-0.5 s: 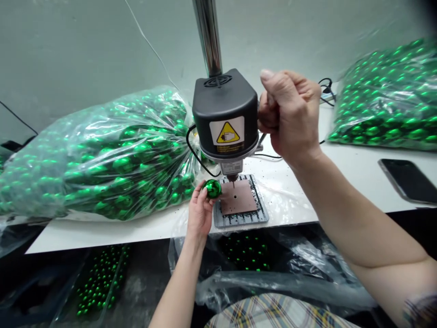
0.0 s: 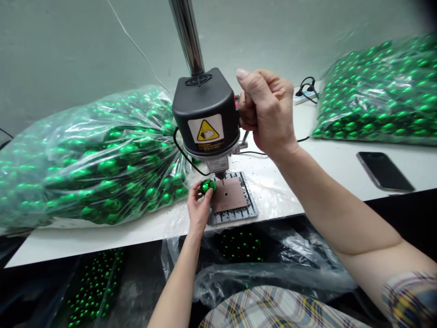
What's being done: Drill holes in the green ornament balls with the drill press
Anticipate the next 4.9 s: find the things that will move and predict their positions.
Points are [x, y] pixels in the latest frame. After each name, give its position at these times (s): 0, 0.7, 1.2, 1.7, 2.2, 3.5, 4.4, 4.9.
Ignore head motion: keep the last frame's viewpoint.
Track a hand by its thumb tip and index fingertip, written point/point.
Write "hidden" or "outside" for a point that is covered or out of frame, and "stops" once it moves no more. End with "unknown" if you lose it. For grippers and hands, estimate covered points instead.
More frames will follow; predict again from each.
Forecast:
green ornament ball: [208, 188] [221, 188] [226, 191] [226, 190] [226, 191] hidden hidden hidden
drill press lever with red knob: [253, 111] [251, 110] [251, 111] [261, 142] [263, 169] [248, 112] [249, 104] [248, 113]
left hand: [210, 188]/[201, 182] [223, 191]/[214, 184] [231, 196]/[223, 184] [232, 196]/[223, 184] [232, 196]/[222, 184] [204, 155]/[202, 152] unknown
right hand: [240, 49]/[257, 104] [228, 53]/[255, 98] [229, 49]/[255, 96] [244, 105]/[262, 148] [251, 170]/[276, 185] [230, 59]/[253, 105] [231, 61]/[253, 106] [228, 71]/[251, 105]

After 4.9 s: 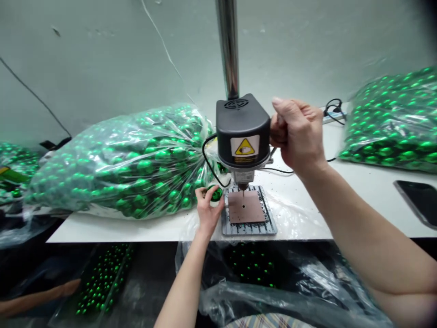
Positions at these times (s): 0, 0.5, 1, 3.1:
green ornament ball: [215, 193] [228, 209] [234, 201] [246, 202]
left hand: [223, 195]/[215, 188] [221, 203]/[225, 201] [239, 204]/[228, 195] [251, 208]/[242, 196]

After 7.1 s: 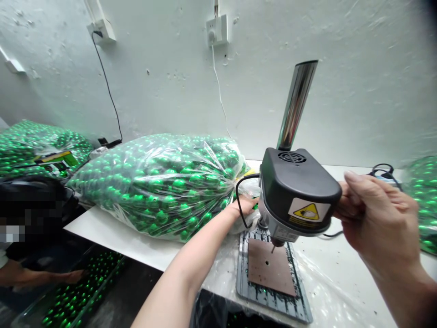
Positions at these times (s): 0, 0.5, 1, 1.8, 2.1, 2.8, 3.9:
green ornament ball: hidden [240, 202] [235, 242] [242, 249] [239, 245] [242, 241] [281, 243]
drill press lever with red knob: [352, 205] [350, 202] [336, 191] [322, 170] [346, 173] [411, 182] [411, 182]
benchtop drill press: [290, 205] [290, 205] [290, 205] [290, 205] [290, 205] [266, 186] [332, 182]
right hand: [338, 178]/[357, 208] [345, 177]/[360, 206] [359, 167]/[364, 200] [390, 164]/[366, 187] unknown

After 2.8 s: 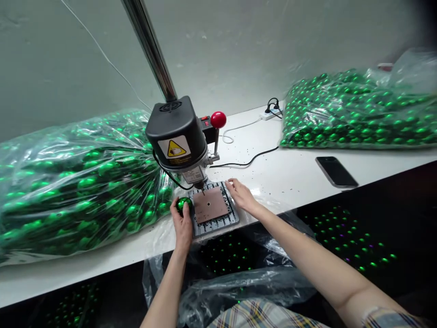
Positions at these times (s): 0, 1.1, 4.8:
green ornament ball: [184, 206] [214, 190] [194, 216]
benchtop drill press: [180, 150] [231, 127] [236, 139]
left hand: [185, 202]/[179, 197] [214, 188]/[207, 184] [191, 213]/[186, 206]
right hand: [224, 184]/[227, 181] [243, 174]/[246, 170] [254, 276]/[251, 264]

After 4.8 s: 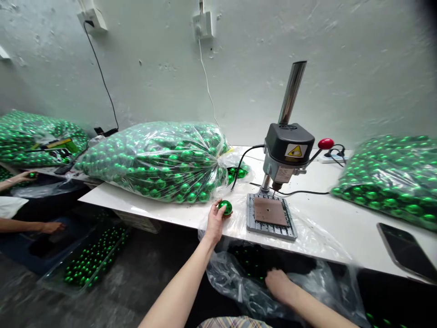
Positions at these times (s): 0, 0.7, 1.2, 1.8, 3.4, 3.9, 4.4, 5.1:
green ornament ball: [225, 209] [129, 197] [134, 195] [192, 210] hidden hidden [164, 284] [257, 197]
left hand: [225, 204]/[221, 199] [128, 181]/[111, 191] [138, 181]/[133, 183] [185, 200]/[187, 200] outside outside [180, 242]/[183, 245] [260, 197]/[253, 190]
right hand: [256, 291]/[257, 282] [204, 163]/[211, 147] [209, 170]/[213, 156] [226, 215]/[222, 217] outside outside [222, 302]/[211, 294] [353, 132]/[350, 134]

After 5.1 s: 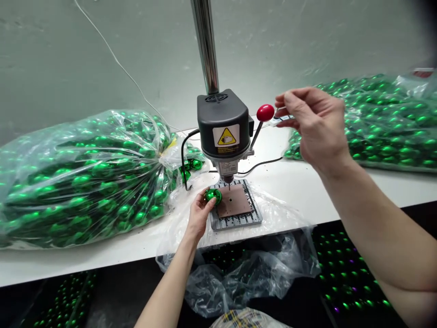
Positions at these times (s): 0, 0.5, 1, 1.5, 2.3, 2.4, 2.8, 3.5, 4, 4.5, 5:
green ornament ball: [213, 197] [222, 221] [211, 212] [223, 193] [228, 193] [228, 193] [231, 196] [232, 196] [231, 196] [231, 195] [239, 270]
drill press lever with red knob: [262, 120] [262, 120] [262, 120] [261, 120] [260, 121] [260, 121] [263, 120] [271, 137] [274, 167] [274, 147] [267, 127]
left hand: [215, 197]/[208, 188] [211, 215]/[220, 212] [216, 215]/[208, 199] [229, 198]/[220, 188] [230, 197]/[226, 184] [231, 199]/[227, 185] [236, 200]/[231, 188] [236, 201]/[229, 187] [236, 202]/[229, 188] [236, 201]/[228, 188] [235, 295]/[248, 272]
right hand: [282, 94]/[279, 98] [221, 232]/[218, 211] [279, 164]/[264, 164] [254, 78]/[259, 107] [248, 74]/[252, 112] [249, 72]/[253, 112] [248, 79]/[259, 115] [259, 105]/[272, 143] [265, 158]/[280, 185] [261, 121]/[272, 159] [253, 98]/[265, 124]

